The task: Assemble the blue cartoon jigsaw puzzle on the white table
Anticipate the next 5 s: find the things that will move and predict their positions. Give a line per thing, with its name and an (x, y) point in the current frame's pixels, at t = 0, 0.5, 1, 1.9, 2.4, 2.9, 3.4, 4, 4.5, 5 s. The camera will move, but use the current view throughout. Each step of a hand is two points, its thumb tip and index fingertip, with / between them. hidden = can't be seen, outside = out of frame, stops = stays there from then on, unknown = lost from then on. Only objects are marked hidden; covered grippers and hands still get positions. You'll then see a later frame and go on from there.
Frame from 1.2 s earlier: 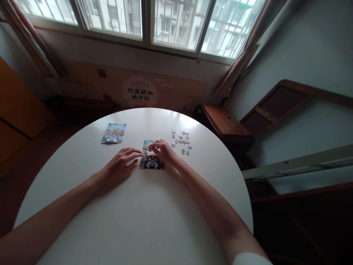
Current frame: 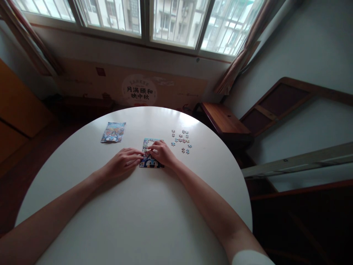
right hand: (149, 151)/(147, 150) (149, 152)/(148, 151) (149, 153)/(146, 153) (152, 152)/(148, 155) (152, 152)/(147, 155) (153, 151)/(148, 154) (155, 149)/(149, 150) (159, 145)/(154, 146) (150, 152)/(148, 154) (151, 153)/(146, 153)

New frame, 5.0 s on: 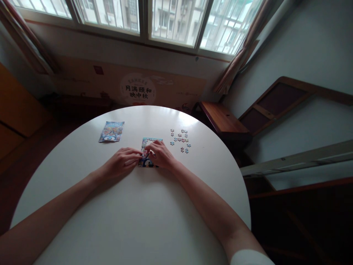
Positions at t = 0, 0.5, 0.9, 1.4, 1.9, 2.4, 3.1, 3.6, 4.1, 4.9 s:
right hand: (150, 153)/(145, 153) (148, 154)/(146, 154) (149, 153)/(146, 154) (149, 152)/(146, 154) (183, 130)/(179, 124) (204, 133)/(201, 129) (187, 137)/(184, 126) (184, 137)/(182, 130) (189, 137)/(184, 134) (192, 135)/(188, 138)

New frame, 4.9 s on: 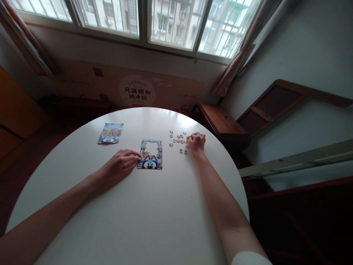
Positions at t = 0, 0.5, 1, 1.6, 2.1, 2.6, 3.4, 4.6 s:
right hand: (190, 137)/(187, 139) (183, 139)/(179, 138) (183, 138)/(180, 137) (183, 139)/(180, 138) (183, 139)/(180, 139) (183, 138)/(180, 137) (182, 139)/(180, 138) (184, 132)/(179, 130)

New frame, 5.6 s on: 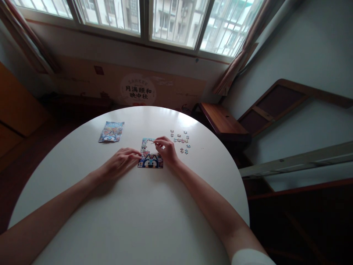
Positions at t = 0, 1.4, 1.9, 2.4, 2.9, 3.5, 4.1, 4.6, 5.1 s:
small multicolored jigsaw piece: (153, 143) (153, 141) (154, 141) (155, 141) (157, 142) (153, 142) (153, 143) (151, 149) (151, 151)
left hand: (133, 158)/(142, 161) (126, 152)/(129, 162) (129, 157)/(134, 158) (133, 158)/(134, 162) (132, 156)/(134, 161) (131, 156)/(133, 163) (136, 159)/(132, 165) stops
right hand: (156, 144)/(152, 144) (156, 143)/(154, 141) (156, 142)/(155, 140) (157, 142)/(156, 139) (157, 141)/(156, 136) (156, 142)/(155, 141) (156, 143)/(154, 143) (154, 148)/(152, 147) (154, 149)/(149, 145)

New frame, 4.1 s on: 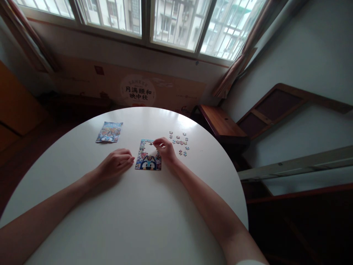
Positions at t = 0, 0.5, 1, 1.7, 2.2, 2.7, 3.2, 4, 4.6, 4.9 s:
small multicolored jigsaw piece: (151, 144) (149, 150) (149, 152) stops
left hand: (134, 160)/(129, 167) (133, 161)/(129, 168) (133, 161)/(128, 169) (133, 162)/(128, 169) (132, 162)/(127, 169) (133, 162)/(121, 169) stops
right hand: (154, 144)/(153, 144) (152, 149)/(150, 148) (153, 151)/(147, 146) (153, 153)/(148, 150) (155, 149)/(152, 149) (153, 153)/(149, 155) (156, 150)/(151, 153) (154, 152)/(149, 155) stops

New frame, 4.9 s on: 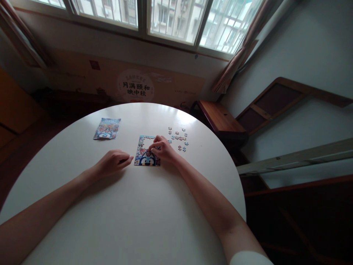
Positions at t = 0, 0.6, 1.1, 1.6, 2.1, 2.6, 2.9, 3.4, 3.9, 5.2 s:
left hand: (132, 159)/(121, 166) (132, 159)/(124, 165) (133, 162)/(137, 163) (133, 162)/(137, 162) (133, 162)/(136, 162) (133, 162)/(136, 162) (133, 162)/(137, 162) (133, 162)/(136, 162) (133, 161)/(137, 158) (134, 161)/(136, 161)

